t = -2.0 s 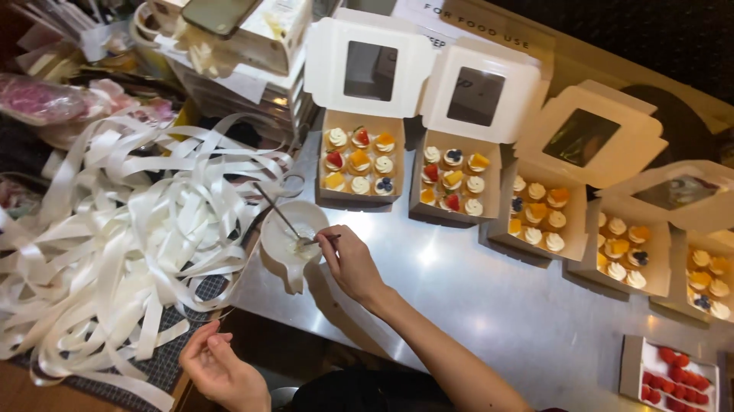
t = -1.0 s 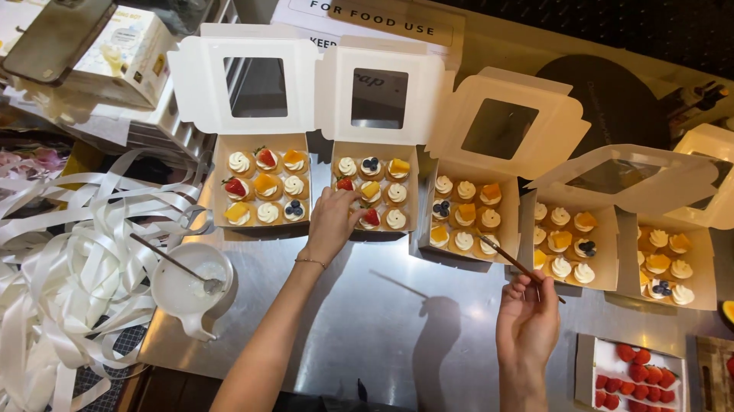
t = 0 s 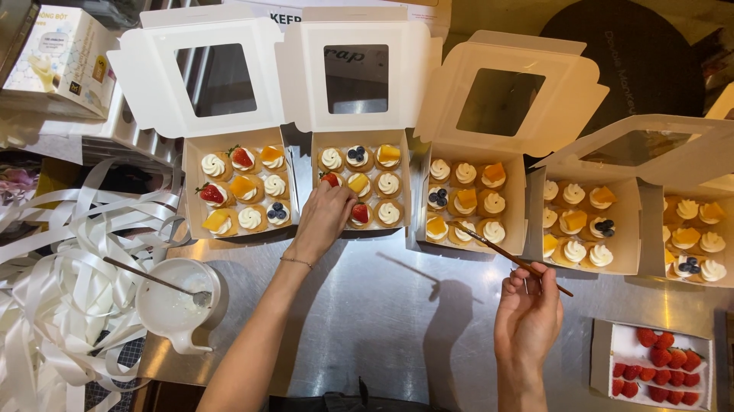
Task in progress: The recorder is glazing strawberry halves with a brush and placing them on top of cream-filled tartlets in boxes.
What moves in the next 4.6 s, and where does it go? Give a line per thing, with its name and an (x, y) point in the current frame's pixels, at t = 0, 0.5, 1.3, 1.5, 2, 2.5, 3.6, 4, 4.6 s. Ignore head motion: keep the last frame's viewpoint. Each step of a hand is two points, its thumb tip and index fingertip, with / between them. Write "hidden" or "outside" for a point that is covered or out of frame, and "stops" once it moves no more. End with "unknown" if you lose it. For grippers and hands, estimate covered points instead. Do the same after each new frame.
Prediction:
thin wooden-handled brush: (513, 259) (525, 262) (547, 266) (549, 266) (553, 269) (554, 269) (175, 314) (225, 297) outside
red strawberry half: (359, 213) (385, 206) (393, 214) stops
left hand: (353, 201)/(353, 199) (390, 191)/(394, 189) (398, 199)/(401, 194) (394, 198)/(402, 193) (399, 217)/(397, 194) (392, 211)/(400, 190) (280, 410)/(288, 409) (329, 394)/(330, 391) (670, 375)/(647, 364)
right hand: (553, 273)/(537, 265) (568, 281)/(551, 271) (588, 286)/(572, 277) (590, 287)/(573, 277) (595, 290)/(579, 281) (597, 291)/(581, 280) (164, 317)/(178, 307) (244, 282)/(236, 289) outside

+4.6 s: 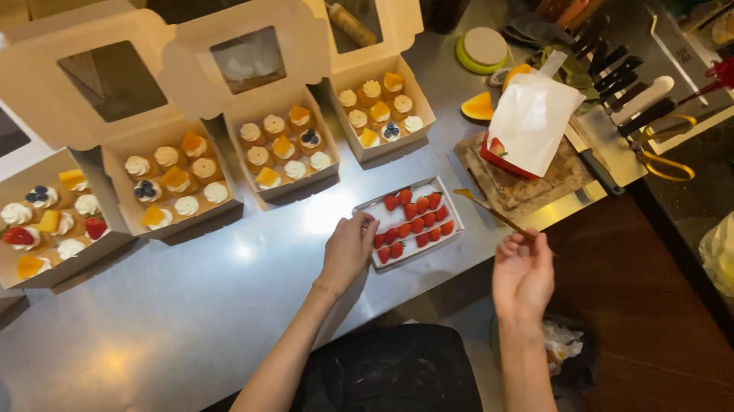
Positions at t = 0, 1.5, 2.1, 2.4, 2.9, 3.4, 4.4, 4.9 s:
thin wooden-handled brush: (497, 215) (260, 197) (236, 190) (242, 174) (226, 187) (233, 197) (219, 181) (257, 153)
red strawberry half: (391, 203) (271, 244) (144, 208) (147, 204) (155, 210) (168, 243) (146, 228) (101, 169)
left hand: (377, 223)/(372, 225) (250, 255)/(252, 247) (118, 217)/(120, 215) (123, 209)/(127, 210) (130, 216)/(130, 210) (143, 248)/(150, 246) (123, 235)/(126, 233) (88, 167)/(89, 168)
right hand: (544, 231)/(531, 229) (307, 180)/(287, 188) (262, 179)/(255, 185) (265, 160)/(257, 167) (239, 180)/(230, 188) (246, 184)/(239, 196) (239, 167)/(230, 175) (275, 142)/(267, 147)

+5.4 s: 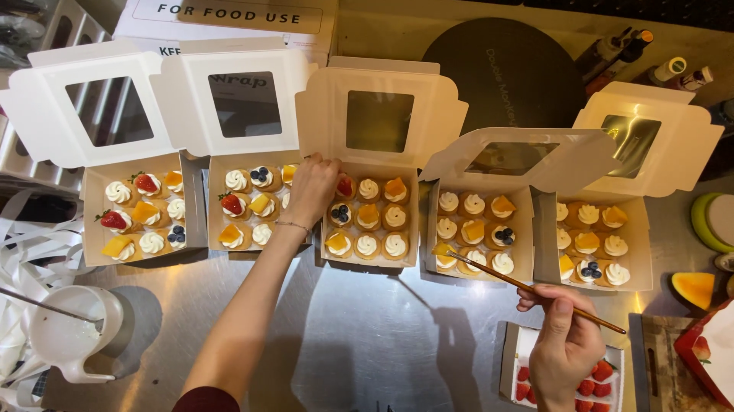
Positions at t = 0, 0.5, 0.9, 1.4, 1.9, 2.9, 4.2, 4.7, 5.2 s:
thin wooden-handled brush: (530, 290) (610, 337) outside outside outside (34, 343) outside outside outside
red strawberry half: (571, 369) (571, 369) (571, 369) (579, 369) outside outside outside (320, 397) (334, 395)
left hand: (340, 173)/(332, 175) (333, 175)/(331, 177) (540, 364)/(530, 358) (582, 374)/(572, 357) outside outside outside/(254, 401) (310, 398)/(314, 384) (320, 391)/(322, 381)
right hand: (562, 298)/(543, 291) (663, 366)/(646, 350) outside outside outside (28, 335)/(46, 335) outside outside outside

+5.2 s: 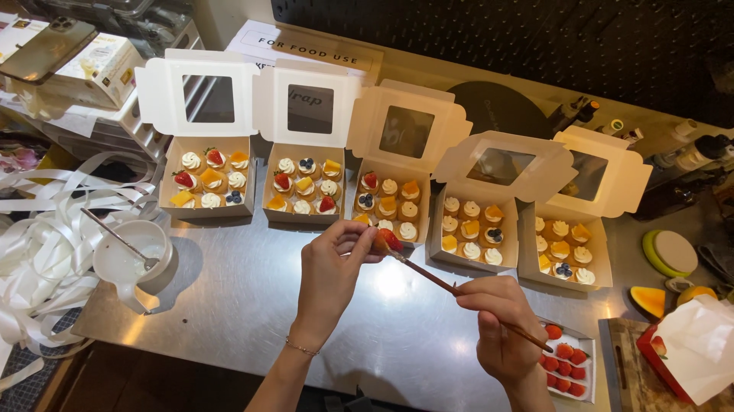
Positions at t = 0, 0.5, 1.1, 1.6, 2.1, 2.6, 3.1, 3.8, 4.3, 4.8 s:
thin wooden-handled brush: (464, 296) (502, 249) (500, 230) (532, 255) (549, 266) outside outside (452, 257) (140, 203) (93, 207)
red strawberry half: (385, 241) (403, 218) (393, 200) (386, 224) (386, 223) (391, 227) stops
red strawberry half: (553, 332) (553, 332) (553, 332) (553, 332) (553, 332) (553, 332) (562, 330) (422, 305) (158, 285) (119, 264)
left hand: (377, 236)/(376, 235) (394, 213)/(393, 211) (387, 194)/(384, 196) (382, 214)/(379, 212) (383, 213)/(379, 212) (518, 297)/(530, 280) (565, 336)/(560, 327) (440, 328)/(416, 291) (148, 300)/(153, 270) (104, 281)/(105, 257)
right hand: (477, 308)/(464, 302) (531, 247)/(510, 248) (533, 230)/(515, 230) (564, 260)/(546, 259) (586, 273)/(566, 271) outside outside (504, 277)/(481, 268) (195, 208)/(178, 209) (138, 200)/(124, 207)

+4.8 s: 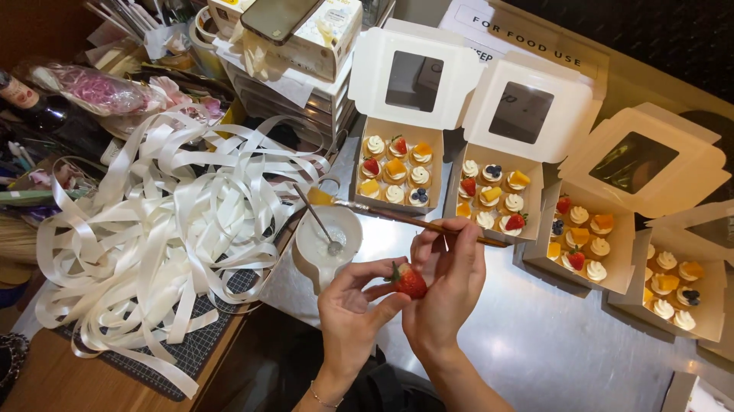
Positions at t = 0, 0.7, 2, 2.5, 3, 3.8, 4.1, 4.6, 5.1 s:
thin wooden-handled brush: (408, 221) (352, 245) outside outside outside outside outside outside outside
red strawberry half: (409, 282) (274, 302) (641, 294) (690, 285) (690, 282) (725, 297) (695, 258) (598, 242) (601, 242)
left hand: (410, 302)/(393, 269) (259, 311)/(266, 302) (625, 288)/(613, 283) (674, 277)/(662, 274) (678, 279)/(665, 272) (717, 290)/(710, 278) (694, 251)/(691, 240) (608, 233)/(609, 232) (615, 234)/(613, 234)
right hand: (474, 230)/(441, 229) (361, 243)/(355, 246) outside outside outside outside outside outside outside

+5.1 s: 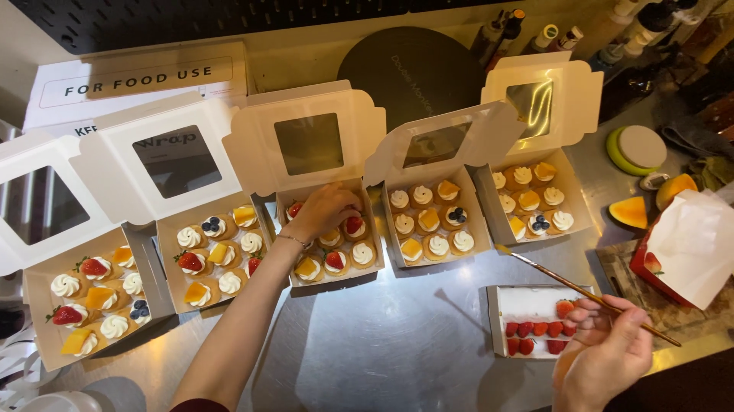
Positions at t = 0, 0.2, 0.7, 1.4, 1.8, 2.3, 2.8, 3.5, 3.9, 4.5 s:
thin wooden-handled brush: (587, 295) (618, 320) outside outside outside (699, 392) (732, 366) (665, 331) (550, 305) (534, 279)
red strawberry half: hidden hidden hidden hidden hidden hidden hidden (612, 368) (545, 373) (547, 347)
left hand: (355, 212)/(356, 211) (339, 209)/(337, 201) outside outside outside (524, 336)/(521, 333) (527, 322)/(513, 311) (628, 393)/(602, 353) (548, 390)/(528, 363) (542, 357)/(530, 339)
right hand: (641, 309)/(613, 299) (692, 355)/(652, 337) outside outside (139, 394)/(127, 400) outside outside outside/(708, 344) (612, 313)/(582, 307) (594, 284)/(568, 280)

